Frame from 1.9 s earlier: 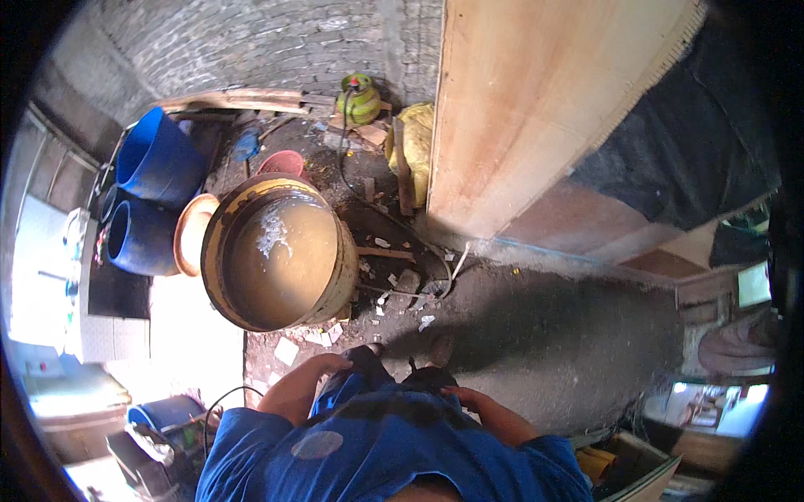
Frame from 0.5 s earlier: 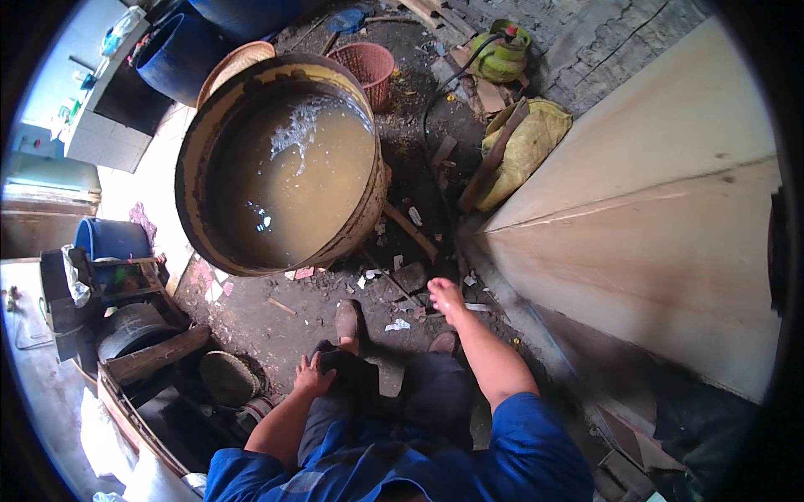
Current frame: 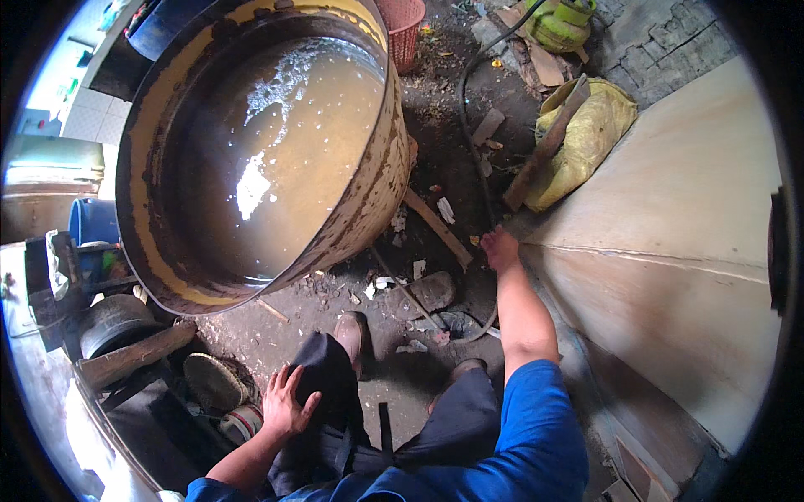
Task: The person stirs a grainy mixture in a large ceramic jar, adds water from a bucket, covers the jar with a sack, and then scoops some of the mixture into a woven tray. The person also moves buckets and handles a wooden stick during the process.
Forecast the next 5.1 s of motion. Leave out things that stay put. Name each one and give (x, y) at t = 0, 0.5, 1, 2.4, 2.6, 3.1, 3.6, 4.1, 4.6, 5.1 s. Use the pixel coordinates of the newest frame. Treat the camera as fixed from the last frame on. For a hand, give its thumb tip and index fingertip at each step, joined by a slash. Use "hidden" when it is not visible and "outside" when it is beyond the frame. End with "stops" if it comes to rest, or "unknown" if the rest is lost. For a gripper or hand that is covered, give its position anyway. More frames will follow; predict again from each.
flat wooden plank: (549, 143) (547, 143) (549, 131) (135, 138) (153, 139) (210, 110) (200, 116) stops
left hand: (318, 397)/(297, 368) (316, 391)/(294, 360) (318, 388)/(295, 356) (189, 377)/(140, 307) (177, 345)/(133, 281) (191, 302)/(150, 241) (181, 312)/(134, 287) (340, 403)/(327, 367) (343, 390)/(331, 352) (354, 395)/(345, 361)
right hand: (498, 225)/(494, 225) (522, 203)/(512, 199) (528, 173)/(524, 170) (333, 435)/(321, 397) (389, 421)/(385, 390) (404, 403)/(403, 380) (456, 311)/(466, 298) (506, 216)/(512, 213) (530, 195)/(525, 196) (540, 180)/(540, 184)

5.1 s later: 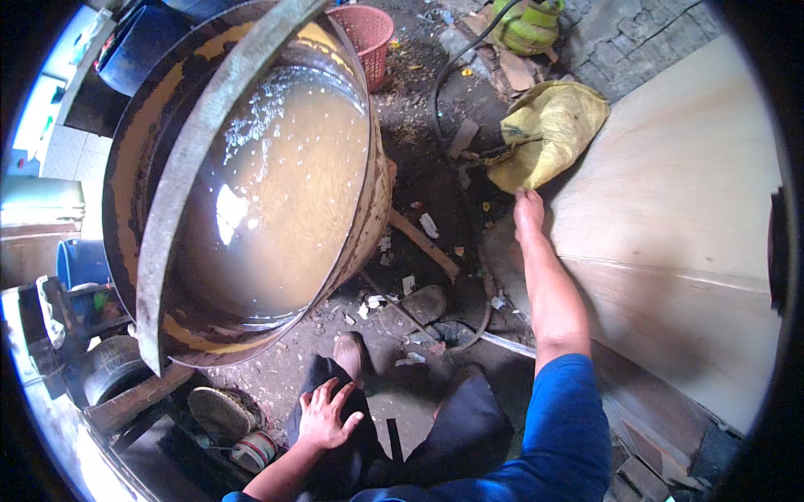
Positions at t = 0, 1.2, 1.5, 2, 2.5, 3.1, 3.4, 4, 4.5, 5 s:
left hand: (364, 415)/(351, 385) (297, 417)/(302, 374) (317, 441)/(307, 377) outside unknown

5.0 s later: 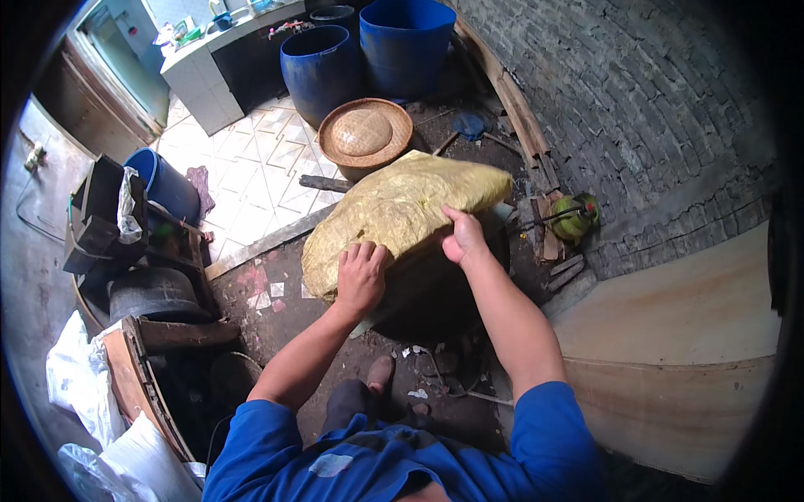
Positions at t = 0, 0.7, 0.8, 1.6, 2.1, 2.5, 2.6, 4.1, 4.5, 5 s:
yellow woven sack: (402, 216) (412, 252) (413, 252) (417, 253) (416, 252) (420, 254) stops
left hand: (381, 264)/(383, 255) (361, 335)/(340, 314) (354, 333)/(331, 316) (360, 342)/(349, 326) (364, 338)/(352, 320) (365, 341)/(353, 318) (378, 342)/(374, 316) (368, 414)/(371, 395) stops
right hand: (445, 204)/(440, 199) (488, 301)/(487, 299) (487, 304)/(486, 304) (493, 307)/(495, 305) (489, 308)/(493, 306) (476, 311)/(495, 297) (467, 312)/(484, 295) (438, 391)/(436, 399) (438, 385)/(437, 393) (438, 384)/(438, 391)

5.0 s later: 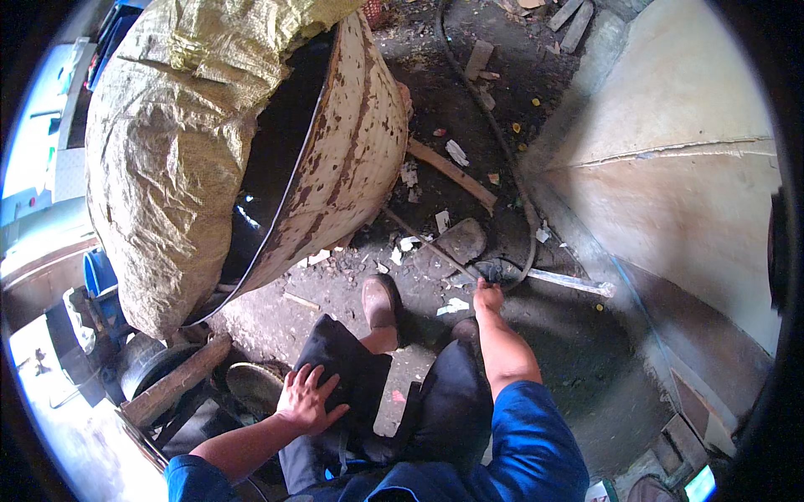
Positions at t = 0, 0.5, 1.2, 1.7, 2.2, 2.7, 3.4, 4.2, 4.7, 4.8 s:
left hand: (345, 409)/(336, 375) (347, 407)/(337, 375) (364, 411)/(349, 377) (370, 460)/(361, 440) unknown
right hand: (480, 276)/(486, 285) (477, 278)/(488, 286) (477, 318)/(490, 325) (495, 365)/(506, 361) (431, 340)/(449, 330) (413, 327)/(428, 327) (371, 338)/(389, 330) (176, 297)/(189, 281) (135, 243)/(147, 233) (135, 238)/(147, 228)

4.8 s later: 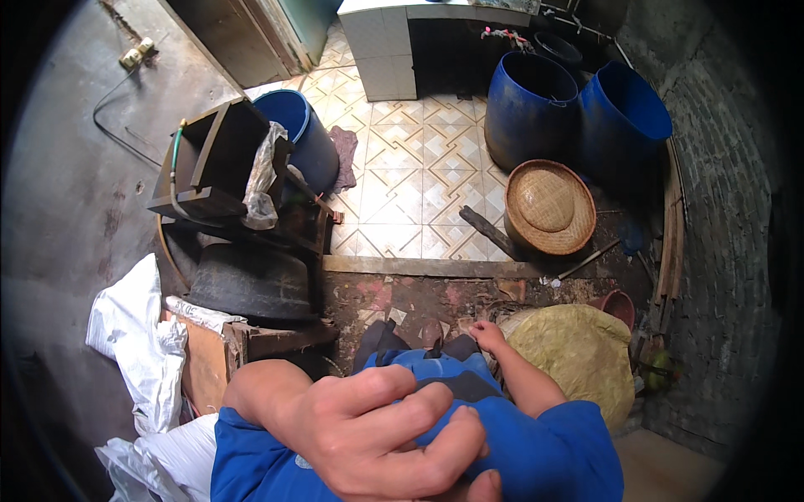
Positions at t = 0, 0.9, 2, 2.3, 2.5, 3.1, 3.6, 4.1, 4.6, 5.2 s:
round woven bamboo tray: (550, 207) (550, 207) (550, 207) (550, 207) (550, 207) (550, 207) (550, 207) (546, 210) (554, 205) (586, 203)
left hand: (466, 421)/(502, 478) (379, 33)/(374, 24) (489, 10)/(498, 1) (461, 6)/outside (459, 15)/(460, 3) (489, 71)/(498, 62) (505, 102)/(516, 94) (497, 104)/(508, 97) (504, 105)/(512, 99) (505, 101)/(516, 95)
right hand: (468, 329)/(473, 328) (464, 239)/(467, 243) (510, 223)/(510, 229) (503, 205)/(503, 211) (489, 167)/(489, 175) (503, 193)/(495, 200) (503, 198)/(497, 199) (502, 207)/(498, 206) (512, 205)/(512, 208) (541, 211)/(542, 216)

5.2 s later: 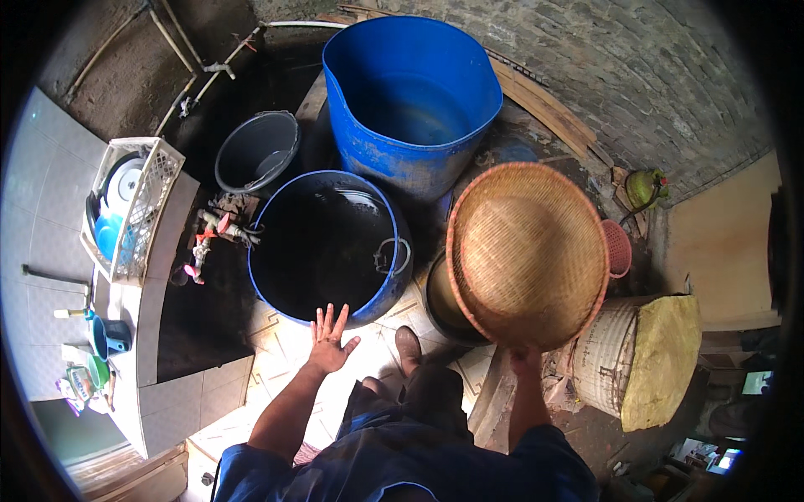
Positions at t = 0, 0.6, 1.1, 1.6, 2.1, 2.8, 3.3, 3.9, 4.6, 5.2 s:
round woven bamboo tray: (528, 256) (506, 171) (211, 347) (188, 423) (200, 414) (264, 397) (260, 396) (266, 400) (273, 389) (264, 392)
dirty black bucket: (448, 305) (448, 305) (448, 305) (448, 305) (448, 305) (448, 305) (444, 295) (436, 312) (406, 351) (386, 357)
left hand: (359, 340)/(345, 307) (298, 372)/(287, 346) (211, 471)/(213, 432) (223, 494)/(210, 476) (229, 487)/(222, 470) (265, 487)/(261, 472) (266, 492)/(257, 480) (283, 457)/(282, 445) (296, 448)/(293, 436) (288, 448)/(285, 437)
right hand: (526, 340)/(525, 332) (551, 332)/(547, 312) (381, 385)/(361, 354) (312, 419)/(312, 407) (399, 393)/(406, 386) (449, 355)/(448, 360) (467, 333)/(458, 330) (483, 326)/(472, 325) (449, 319)/(453, 317) (421, 333)/(432, 330)

